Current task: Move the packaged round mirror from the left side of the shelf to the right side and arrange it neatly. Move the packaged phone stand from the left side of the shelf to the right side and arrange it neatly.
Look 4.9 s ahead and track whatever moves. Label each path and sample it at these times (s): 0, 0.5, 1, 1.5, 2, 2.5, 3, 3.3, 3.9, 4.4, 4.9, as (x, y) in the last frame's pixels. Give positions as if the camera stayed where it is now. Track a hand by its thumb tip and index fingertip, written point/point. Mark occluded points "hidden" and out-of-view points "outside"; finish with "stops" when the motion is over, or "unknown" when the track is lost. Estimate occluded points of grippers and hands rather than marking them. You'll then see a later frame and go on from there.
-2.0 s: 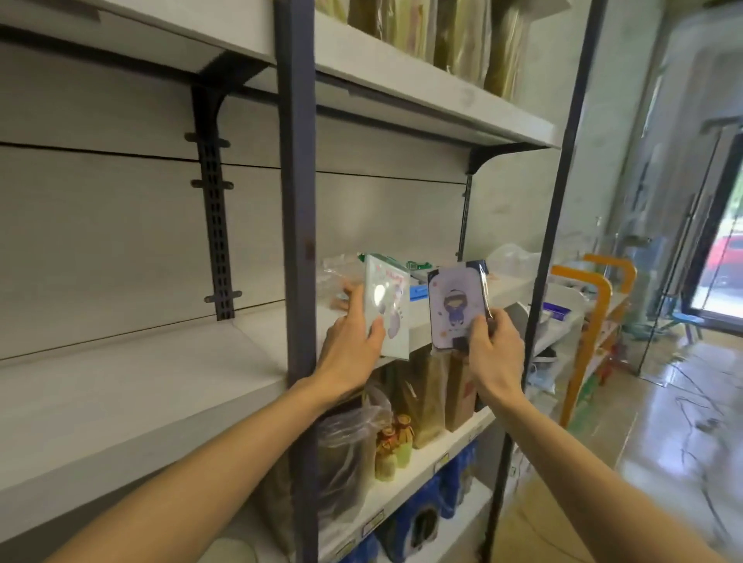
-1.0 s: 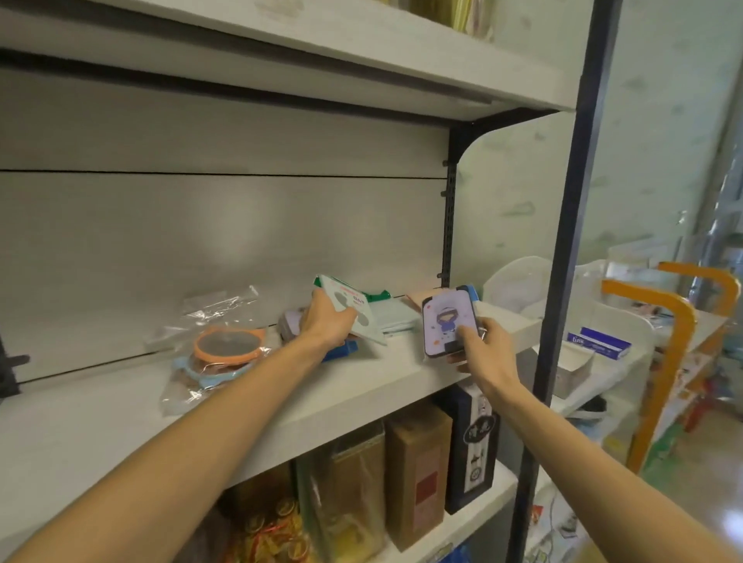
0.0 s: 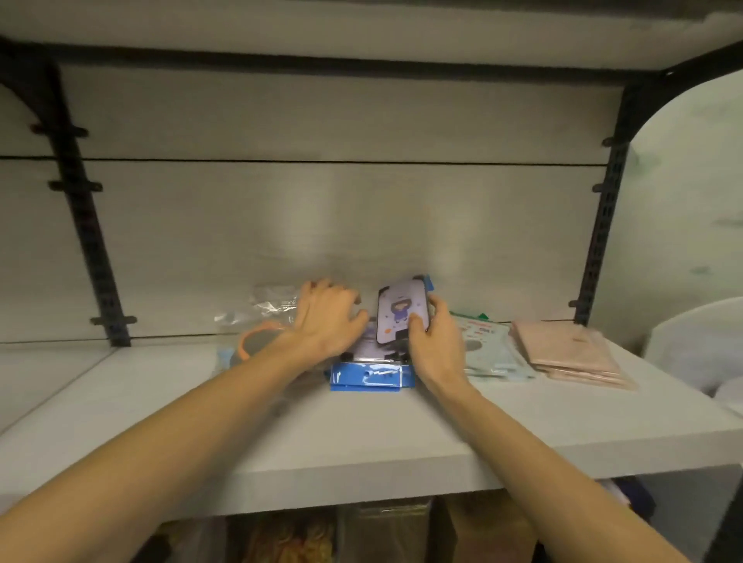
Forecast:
purple cartoon phone stand package: (403, 310) (365, 336) stops
left hand: (363, 309)/(356, 304) (312, 339)/(300, 316) outside outside outside outside outside outside outside outside outside
right hand: (417, 316)/(420, 304) (378, 330)/(395, 305) (43, 270)/(93, 189) outside outside outside outside outside outside outside outside

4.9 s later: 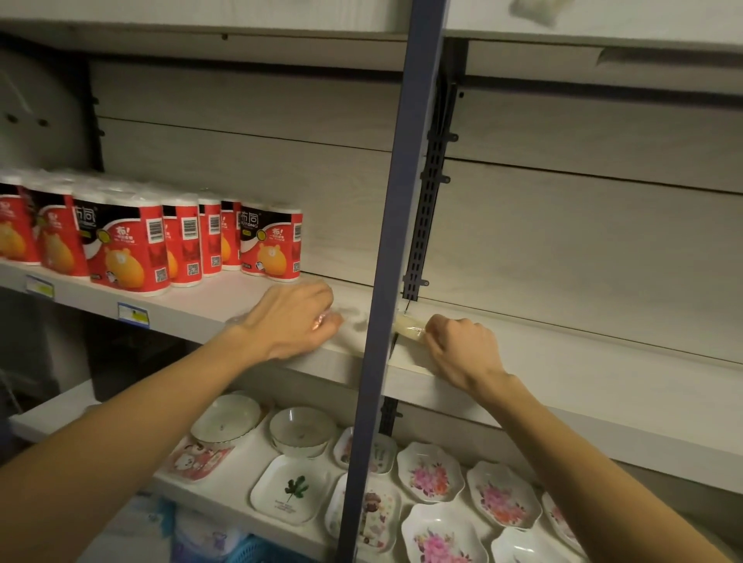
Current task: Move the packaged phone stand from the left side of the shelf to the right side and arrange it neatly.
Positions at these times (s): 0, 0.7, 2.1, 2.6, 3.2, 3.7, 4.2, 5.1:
bagged orange round mirror: (316, 318) (325, 338) outside outside outside outside outside outside
bagged cream round mirror: (412, 329) (443, 352) outside outside outside outside outside outside
left hand: (339, 314)/(324, 313) (326, 351)/(326, 329) outside outside outside outside outside outside
right hand: (429, 327)/(435, 335) (441, 379)/(460, 358) unknown

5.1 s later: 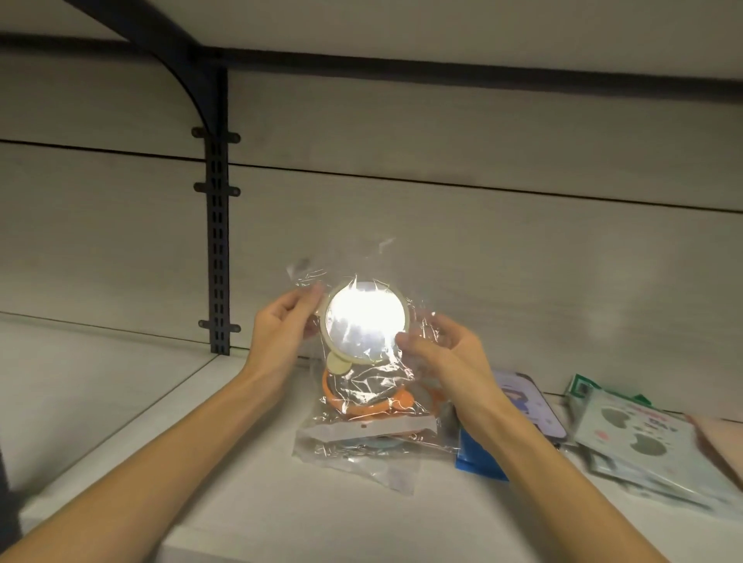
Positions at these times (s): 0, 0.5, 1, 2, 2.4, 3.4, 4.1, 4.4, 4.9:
bagged orange round mirror: (365, 389) (365, 389) (367, 386) (466, 338) (453, 345) (372, 333) (358, 346) (352, 351) (343, 349)
bagged cream round mirror: (365, 322) (349, 311) (317, 302) (349, 345) (349, 350) (327, 360) hidden hidden hidden
left hand: (322, 286)/(332, 294) (327, 311)/(319, 291) (296, 296)/(303, 293) (328, 315)/(336, 320) (332, 306)/(343, 319) (344, 321)/(342, 322) (345, 331)/(340, 320) (336, 336)/(331, 320) (325, 335)/(323, 331)
right hand: (399, 337)/(420, 315) (398, 327)/(404, 309) (388, 379)/(409, 356) (469, 274)/(474, 264) (448, 279)/(447, 267) (438, 299)/(435, 301) (397, 294)/(407, 263) (435, 334)/(451, 318) (411, 390)/(458, 383)

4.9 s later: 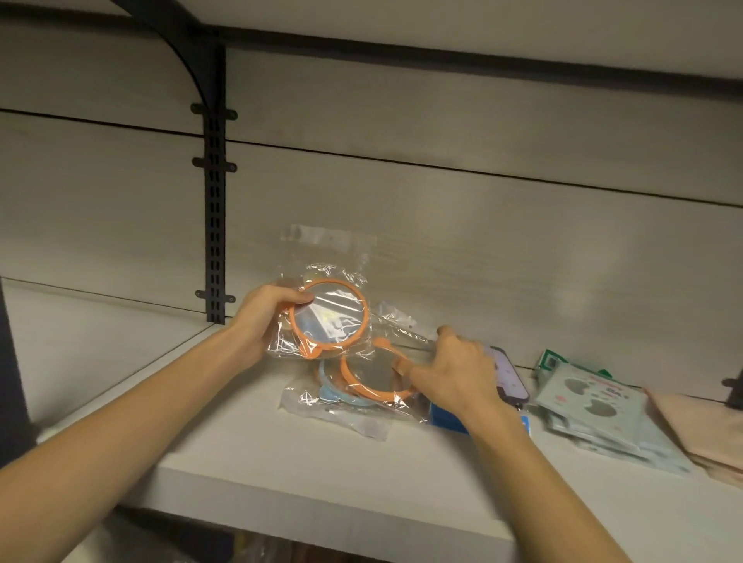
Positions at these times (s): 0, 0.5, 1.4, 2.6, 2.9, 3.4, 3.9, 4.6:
bagged orange round mirror: (330, 315) (293, 338) (277, 381) (259, 412) (259, 416) (261, 414) (256, 416) (257, 418)
bagged orange round mirror: (378, 373) (377, 372) (386, 349) (265, 375) (267, 376) (271, 376) (267, 403) (267, 402)
bagged blue round mirror: (337, 388) (337, 388) (337, 388) (355, 376) (358, 377) (422, 334) (278, 360) (268, 357)
left hand: (313, 303)/(313, 302) (273, 332)/(271, 330) (253, 362)/(244, 345) (237, 349)/(232, 346) (241, 350)/(233, 347) (247, 346)/(236, 346) (256, 332)/(243, 337) (239, 350)/(237, 349)
right hand: (390, 355)/(434, 351) (386, 357)/(426, 350) (404, 336)/(451, 304) (371, 376)/(412, 332) (369, 369)/(412, 352) (444, 344)/(489, 313) (286, 361)/(333, 318) (334, 380)/(391, 350)

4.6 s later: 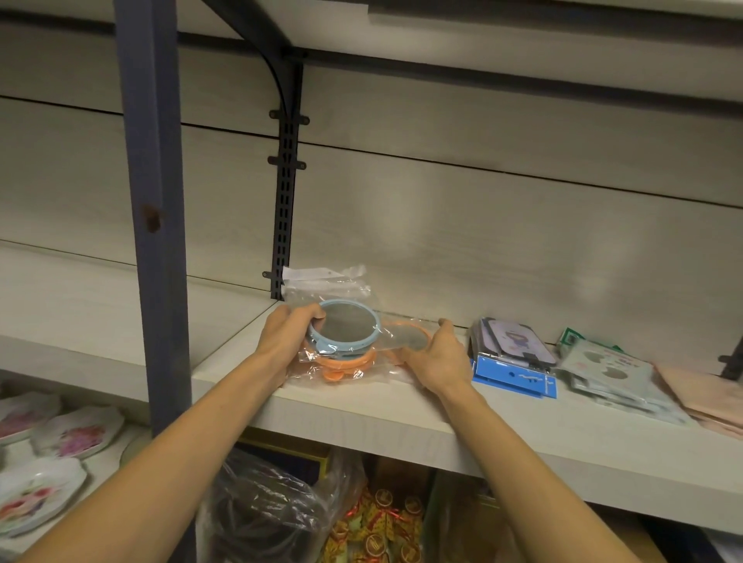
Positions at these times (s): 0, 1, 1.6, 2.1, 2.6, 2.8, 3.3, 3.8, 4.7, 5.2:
bagged orange round mirror: (344, 361) (347, 359) (348, 363) (353, 368) (350, 368) (352, 368) (347, 375) (355, 372) (360, 323) (363, 295)
bagged blue round mirror: (344, 325) (341, 326) (329, 332) (348, 331) (348, 332) (349, 333) (332, 342) (351, 353) (354, 327) (355, 311)
bagged orange round mirror: (405, 340) (401, 316) (379, 321) (411, 314) (458, 282) (435, 288) (380, 332) (373, 326) (397, 344) (376, 346)
left hand: (322, 319)/(317, 318) (324, 314)/(319, 320) (334, 314)/(322, 310) (321, 300)/(320, 312) (323, 303)/(309, 310) (323, 298)/(307, 306) (337, 286)/(322, 310) (347, 313)/(313, 310) (385, 349)/(353, 285) (355, 345)/(332, 288)
right hand: (395, 346)/(438, 324) (436, 300)/(444, 280) (416, 307)/(444, 302) (451, 311)/(471, 289) (481, 204)/(484, 173) (465, 199)/(477, 177) (396, 295)/(404, 292) (389, 302)/(384, 321) (393, 358)/(404, 320) (382, 339)/(381, 315)

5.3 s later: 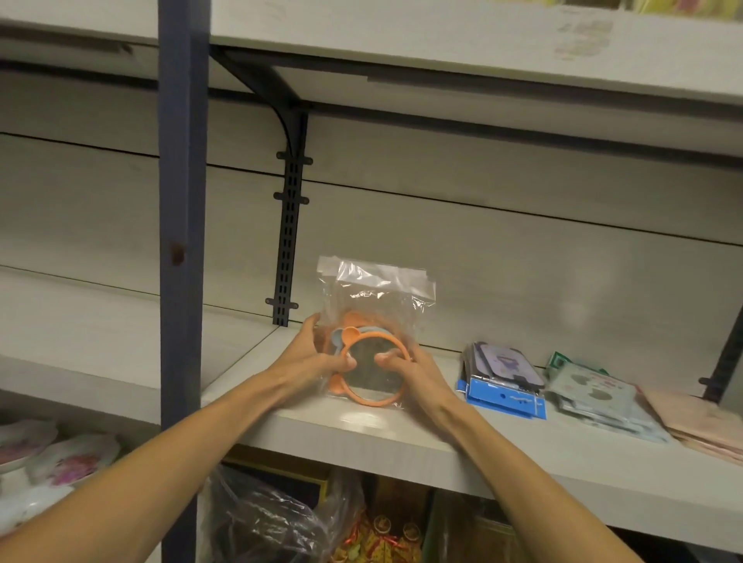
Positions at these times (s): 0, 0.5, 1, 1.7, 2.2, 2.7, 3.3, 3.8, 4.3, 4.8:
bagged cream round mirror: hidden hidden hidden (377, 381) (373, 385) (370, 384) (372, 383) (367, 380) (372, 385) (362, 382)
bagged orange round mirror: (360, 319) (372, 372) (373, 371) (375, 370) (376, 372) (374, 372) (372, 371) (367, 370) (373, 373) (366, 373)
bagged blue round mirror: (352, 334) (366, 359) (374, 374) (378, 356) (376, 355) (374, 356) (375, 355) (373, 353) (376, 359) (378, 359)
bagged orange round mirror: (374, 368) (381, 331) (372, 341) (379, 334) (379, 335) (376, 335) (379, 334) (375, 332) stops
left hand: (358, 369)/(327, 315) (362, 322)/(338, 322) (375, 368)/(332, 325) (373, 375)/(333, 320) (370, 365)/(321, 319) (371, 365)/(355, 338) (364, 375)/(327, 322) (358, 366)/(328, 319) (363, 387)/(329, 327) (366, 355)/(333, 325)
right hand: (378, 362)/(376, 339) (382, 315)/(382, 344) (382, 362)/(409, 342) (380, 365)/(405, 338) (381, 384)/(407, 347) (380, 374)/(401, 347) (383, 372)/(415, 336) (380, 367)/(394, 339) (378, 379)/(415, 340) (375, 365)/(407, 336)

